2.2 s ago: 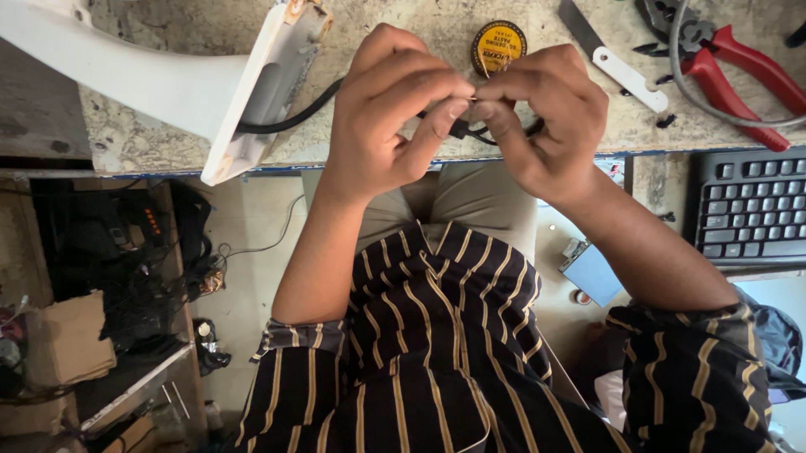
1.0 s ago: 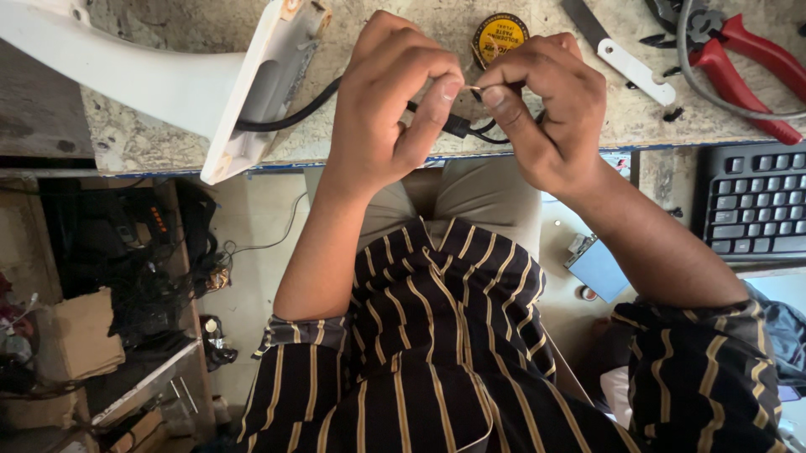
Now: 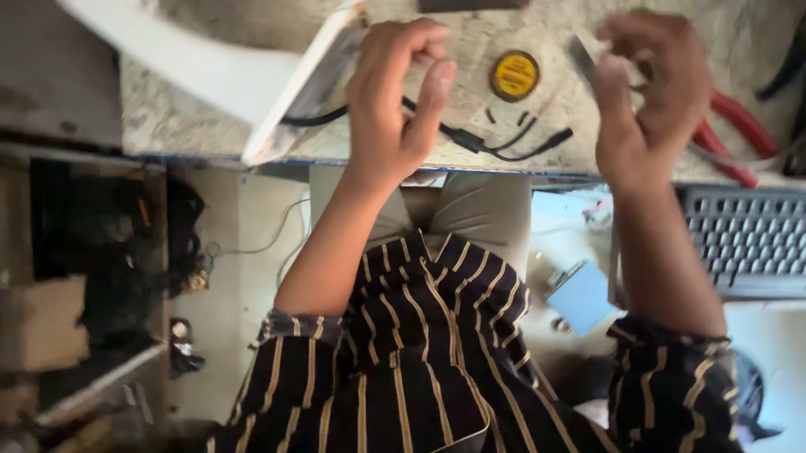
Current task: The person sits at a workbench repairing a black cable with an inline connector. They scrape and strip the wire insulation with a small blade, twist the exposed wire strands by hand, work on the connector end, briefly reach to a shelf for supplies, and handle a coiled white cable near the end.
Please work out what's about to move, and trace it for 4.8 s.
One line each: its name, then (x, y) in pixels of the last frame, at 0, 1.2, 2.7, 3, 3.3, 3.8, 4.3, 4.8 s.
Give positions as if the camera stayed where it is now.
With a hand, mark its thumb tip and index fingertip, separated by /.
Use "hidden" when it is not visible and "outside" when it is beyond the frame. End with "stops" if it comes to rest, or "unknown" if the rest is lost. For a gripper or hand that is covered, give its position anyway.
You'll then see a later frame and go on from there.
long white cable: hidden hidden (474, 176) (510, 161) (521, 153) (560, 172) (548, 175) (531, 177)
left hand: (447, 71)/(442, 39) (4, 0)/(14, 4) (467, 215)/(470, 160) (503, 177)/(517, 148) (484, 170)/(518, 139) (546, 187)/(563, 160) (539, 183)/(549, 165) (535, 186)/(539, 168)
right hand: (606, 75)/(615, 52) (69, 115)/(60, 87) (438, 199)/(422, 180) (435, 208)/(423, 185) (503, 223)/(517, 197) (564, 183)/(573, 155) (571, 180)/(585, 160) (592, 169)/(603, 157)

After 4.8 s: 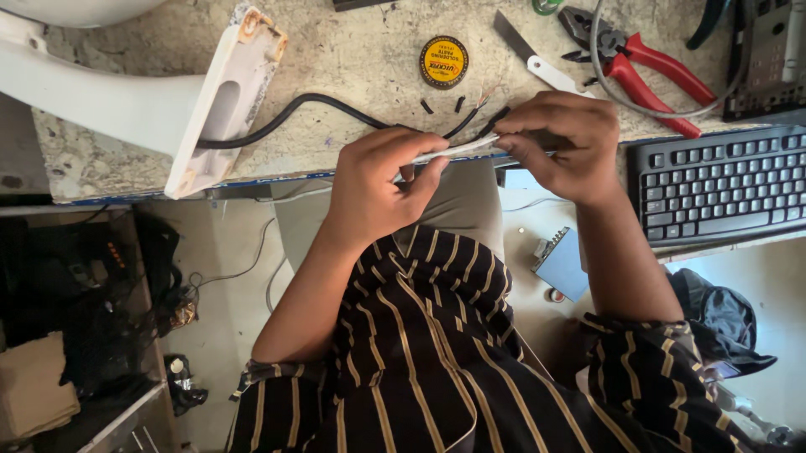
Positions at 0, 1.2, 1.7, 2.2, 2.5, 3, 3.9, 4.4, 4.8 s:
right hand: (500, 136)/(506, 122) (483, 156)/(492, 123) (534, 122)/(547, 98) (725, 38)/(727, 42) (648, 49)/(653, 50) (559, 88)/(563, 82) (564, 91)/(578, 94) (486, 142)/(476, 149) (507, 126)/(510, 132)

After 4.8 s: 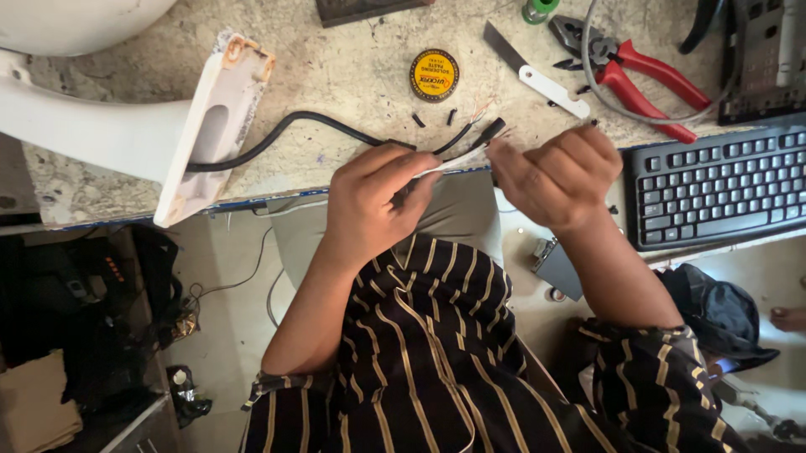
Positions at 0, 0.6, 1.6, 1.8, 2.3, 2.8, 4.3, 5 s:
small knife with white and red handle: (533, 77) (533, 77) (533, 77) (533, 80) (560, 75) (597, 91) (466, 193) (460, 189)
right hand: (494, 145)/(496, 152) (500, 160)/(501, 179) (534, 111)/(551, 95) (540, 100)/(544, 90) (588, 94)/(577, 61) (568, 82)/(597, 82) (467, 197)/(472, 171) (465, 194)/(471, 200)

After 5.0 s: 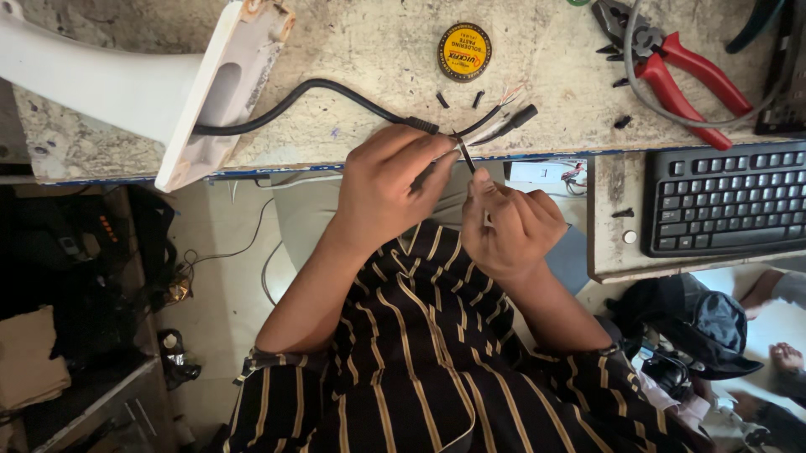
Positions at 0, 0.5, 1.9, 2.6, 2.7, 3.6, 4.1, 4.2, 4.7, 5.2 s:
long white cable: (455, 148) (454, 143) (444, 149) (456, 162) (460, 166) (443, 170) (428, 154) (433, 142) stops
small knife with white and red handle: (474, 172) (464, 155) (447, 169) (467, 182) (473, 185) (446, 191) (420, 174) (423, 162) (429, 156) (433, 161)
left hand: (450, 157)/(447, 142) (446, 160)/(447, 149) (431, 156)/(429, 147) (441, 176)/(445, 166) (445, 179)/(451, 167) (432, 175)/(430, 167) (408, 155)/(416, 149) (410, 146)/(421, 140) (414, 136)/(423, 132) (413, 141)/(419, 125)
right hand: (477, 178)/(483, 185) (474, 172)/(478, 185) (462, 170)/(465, 191) (479, 199)/(477, 204) (487, 207)/(486, 207) (463, 183)/(473, 208) (432, 166)/(433, 180) (432, 159)/(431, 169) (442, 159)/(444, 172) (444, 161)/(442, 171)

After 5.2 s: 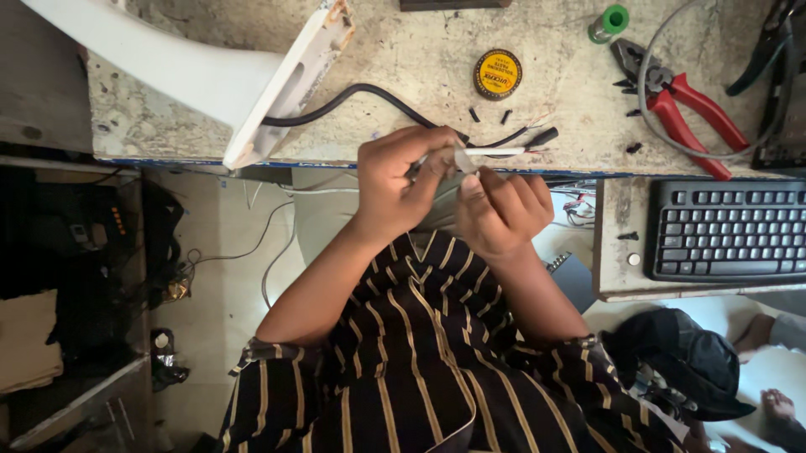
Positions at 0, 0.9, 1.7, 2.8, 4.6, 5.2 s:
long white cable: (467, 152) (473, 163) (462, 109) (451, 159) (307, 192) (307, 192)
small knife with white and red handle: (466, 166) (595, 99) stops
short white insulation sleeve: hidden hidden hidden hidden (623, 80) (612, 111)
left hand: (446, 150)/(453, 136) (461, 166)/(462, 153) (438, 123)/(455, 95) (435, 156)/(438, 146) unknown
right hand: (471, 171)/(470, 179) (602, 102)/(609, 94) (492, 108)/(494, 101) (464, 139)/(459, 143) (633, 86)/(619, 71) (599, 113)/(613, 106)

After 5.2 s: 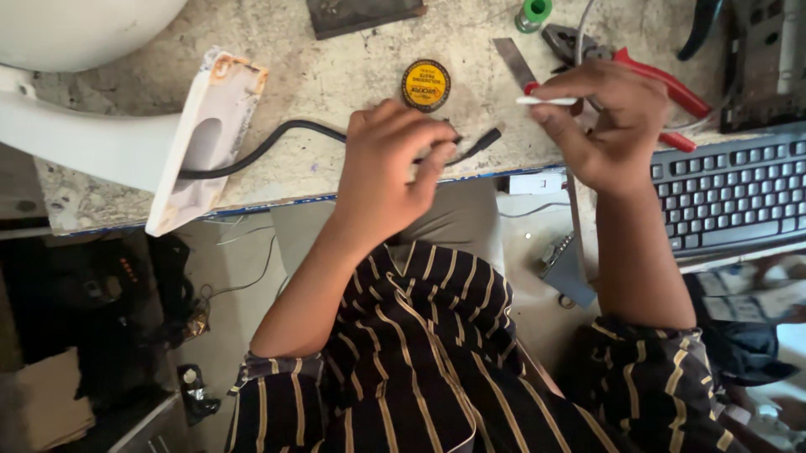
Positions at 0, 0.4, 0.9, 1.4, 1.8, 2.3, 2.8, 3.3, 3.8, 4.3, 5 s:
short white insulation sleeve: (547, 101) (478, 149) (461, 146) (555, 95) (520, 121) (480, 133) (481, 137) (473, 142) (473, 146) (472, 147) (485, 140)
left hand: (450, 147)/(448, 140) (436, 156)/(434, 142) (436, 158)/(432, 147) (436, 156)/(436, 141) (443, 154)/(443, 133) (439, 149)/(439, 128) (444, 154)/(444, 138) (434, 147)/(440, 132) (436, 151)/(442, 135) (438, 156)/(442, 139) (447, 155)/(447, 139)
right hand: (534, 104)/(547, 95) (480, 152)/(482, 143) (463, 148)/(473, 144) (564, 95)/(548, 97) (515, 125)/(524, 111) (485, 141)/(502, 128) (484, 141)/(499, 126) (478, 149)/(491, 134) (475, 152)/(489, 138) (473, 151)/(489, 139) (491, 143)/(507, 132)

